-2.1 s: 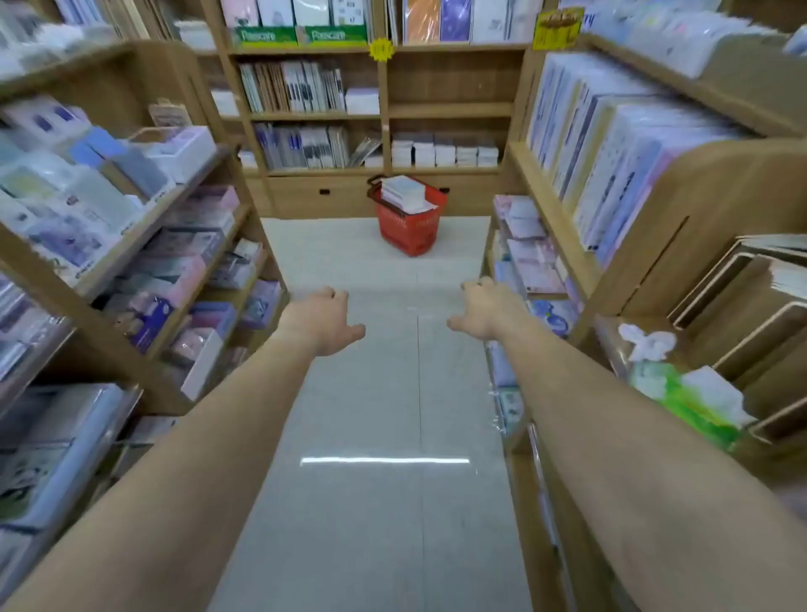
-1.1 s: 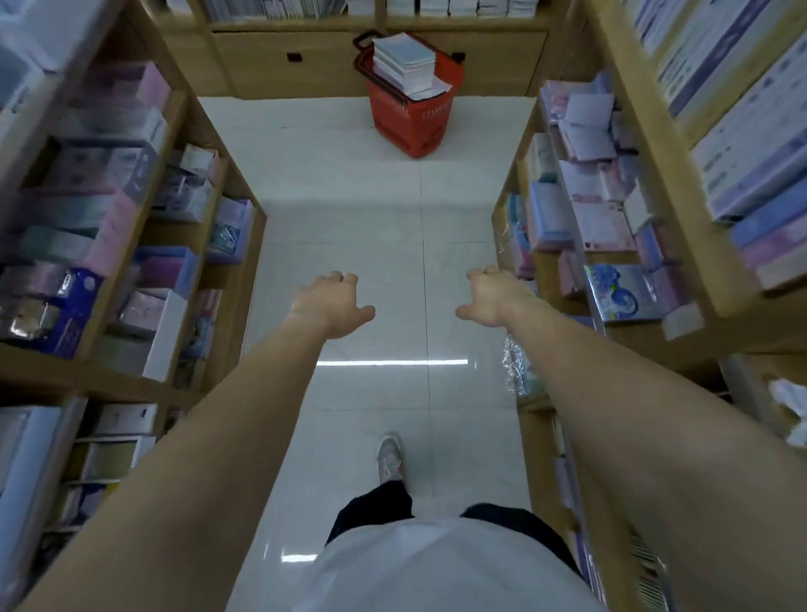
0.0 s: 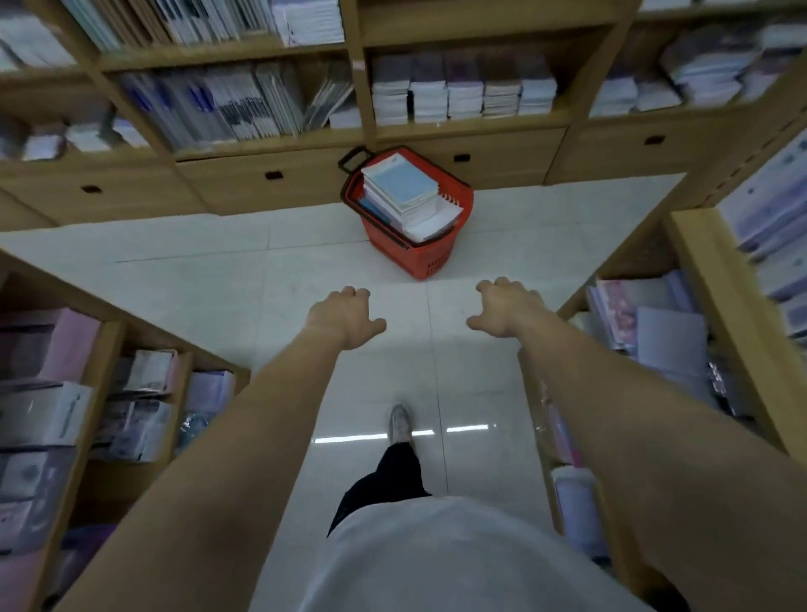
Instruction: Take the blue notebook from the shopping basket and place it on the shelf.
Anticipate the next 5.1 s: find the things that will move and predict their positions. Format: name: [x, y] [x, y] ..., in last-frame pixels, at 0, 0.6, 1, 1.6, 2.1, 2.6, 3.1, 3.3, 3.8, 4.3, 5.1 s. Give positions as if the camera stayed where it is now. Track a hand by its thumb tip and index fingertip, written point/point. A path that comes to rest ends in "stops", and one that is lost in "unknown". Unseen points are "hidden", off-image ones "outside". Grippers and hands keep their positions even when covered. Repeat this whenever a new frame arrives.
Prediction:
blue notebook stack with cream dotted border: [400, 182] [400, 182] [400, 182] [400, 182] [400, 182] [400, 182] [399, 178] [400, 179] [405, 182] [416, 184] [415, 109]
left hand: [382, 320]/[361, 295] [394, 167]/[379, 158] [418, 104]/[400, 101] [404, 79]/[384, 84] [425, 111]/[411, 129] [407, 178]/[393, 192] [403, 188]/[385, 195] [410, 188]/[393, 197] [416, 189]/[406, 205] [417, 186]/[410, 201] [415, 114]/[403, 128]
right hand: [469, 322]/[484, 292] [463, 159]/[477, 148] [470, 91]/[480, 87] [445, 50]/[445, 49] [456, 86]/[449, 95] [435, 156]/[432, 158] [414, 181]/[417, 177] [416, 182]/[414, 171] [420, 183]/[414, 171] [421, 180]/[422, 182] [422, 104]/[420, 103]

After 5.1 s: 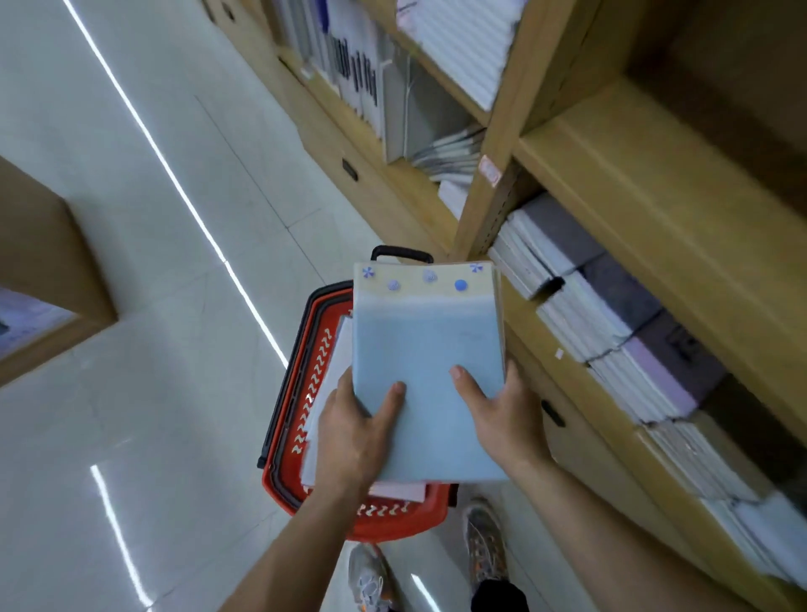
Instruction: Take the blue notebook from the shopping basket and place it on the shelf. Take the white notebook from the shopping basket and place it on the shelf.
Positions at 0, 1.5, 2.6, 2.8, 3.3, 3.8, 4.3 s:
blue notebook stack with cream dotted border: [427, 368] [710, 112] [698, 70] [706, 68] hidden hidden hidden
white notebook stack with moon picture: [328, 410] [328, 410] [328, 410] [328, 410] [328, 410] [386, 393] [373, 392]
left hand: [401, 382]/[374, 365] [660, 149]/[614, 110] [568, 172]/[571, 106] [449, 237]/[446, 206] [350, 382]/[328, 364] [356, 383]/[337, 368] [345, 380]/[327, 364]
right hand: [458, 371]/[475, 355] [695, 187]/[747, 188] [676, 126]/[745, 106] [569, 225]/[644, 192] [385, 394]/[424, 381] [378, 388]/[406, 377] [367, 379]/[396, 366]

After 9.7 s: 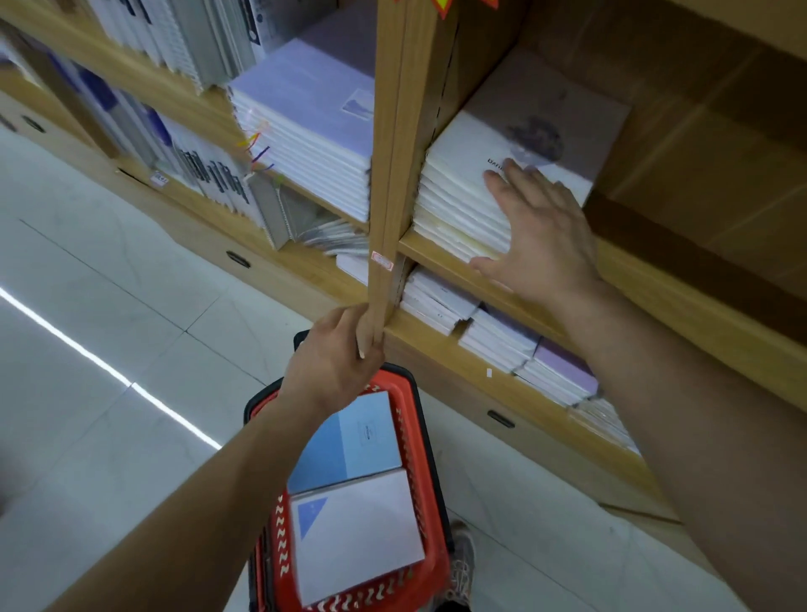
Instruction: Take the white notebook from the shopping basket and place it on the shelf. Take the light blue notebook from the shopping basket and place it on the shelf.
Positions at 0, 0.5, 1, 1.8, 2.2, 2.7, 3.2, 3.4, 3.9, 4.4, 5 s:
two-tone light blue notebook stack: [345, 442] [345, 442] [345, 442] [342, 436] [343, 435] [334, 438] [249, 445] [223, 486] [226, 494] [246, 488] [372, 452]
left hand: [380, 340]/[367, 302] [311, 483]/[290, 461] [345, 431]/[325, 399] [350, 427]/[333, 400] [338, 431]/[338, 405] [329, 439]/[336, 408] [243, 462]/[236, 432] [211, 503]/[195, 480] [219, 509]/[189, 488] [235, 501]/[208, 482] [338, 456]/[311, 414]
right hand: [469, 258]/[491, 165] [377, 454]/[387, 411] [351, 476]/[379, 439] [349, 478]/[381, 440] [350, 478]/[382, 439] [344, 478]/[372, 433] [269, 461]/[297, 415] [250, 484]/[278, 435] [249, 488]/[268, 455] [271, 474]/[291, 442] [401, 426]/[423, 395]

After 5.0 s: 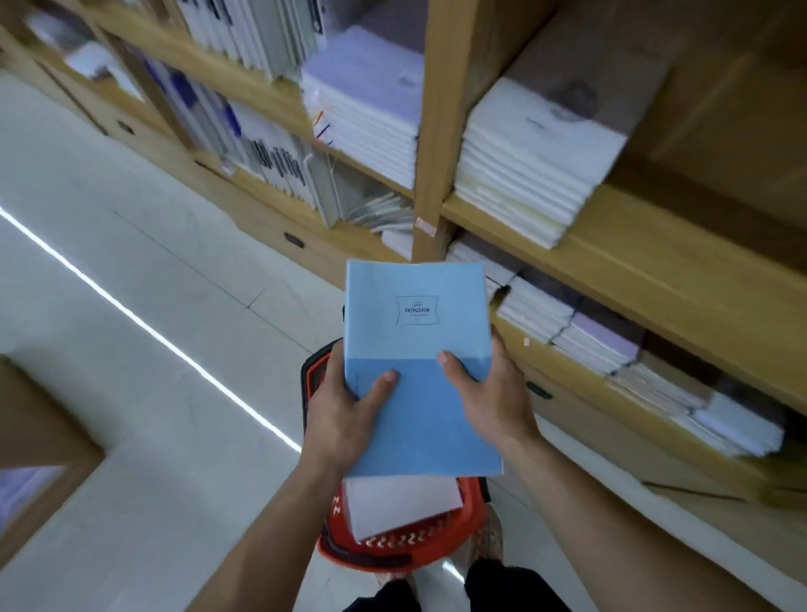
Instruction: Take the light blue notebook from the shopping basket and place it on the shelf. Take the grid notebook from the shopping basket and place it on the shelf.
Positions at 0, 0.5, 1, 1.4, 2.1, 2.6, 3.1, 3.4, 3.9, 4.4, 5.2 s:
two-tone light blue notebook stack: [420, 363] [662, 333] [704, 254] [701, 254] [708, 213] [698, 206] [706, 208] [705, 206] [688, 224] hidden hidden
left hand: [391, 374]/[368, 341] [640, 330]/[595, 293] [688, 264]/[638, 225] [662, 267]/[634, 244] [652, 226]/[628, 205] [645, 219]/[622, 198] [649, 230]/[626, 203] [652, 228]/[627, 198] [448, 374]/[431, 345] [369, 410]/[353, 382] [388, 398]/[376, 364]
right hand: [444, 354]/[462, 332] [697, 337]/[719, 325] [721, 261]/[750, 255] [717, 293]/[729, 286] [726, 261]/[745, 246] [710, 252]/[736, 245] [702, 253]/[751, 232] [702, 252]/[753, 230] [544, 391]/[585, 363] [405, 428]/[421, 399] [397, 425]/[409, 415]

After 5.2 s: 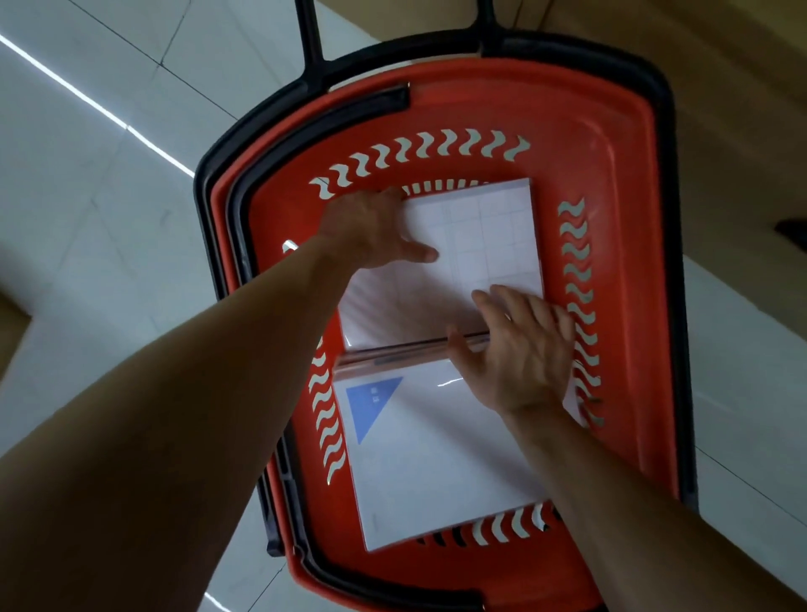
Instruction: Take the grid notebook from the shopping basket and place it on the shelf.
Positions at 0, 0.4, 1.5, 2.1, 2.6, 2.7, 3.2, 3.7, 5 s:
white grid notebook stack: [441, 265] [438, 266] [431, 276] [428, 249] [302, 259] [295, 286] [328, 294] [341, 297] hidden
left hand: [436, 257]/[408, 178] [433, 256]/[401, 179] [409, 261]/[415, 211] [373, 273]/[368, 186] outside [19, 420]/outside [144, 410]/[121, 365] [185, 399]/[127, 352] unknown
right hand: [457, 324]/[483, 295] [461, 323]/[485, 293] [459, 324]/[482, 294] [427, 329]/[462, 258] [181, 348]/[270, 202] [226, 337]/[299, 215] [252, 378]/[327, 297] [253, 374]/[299, 324] unknown

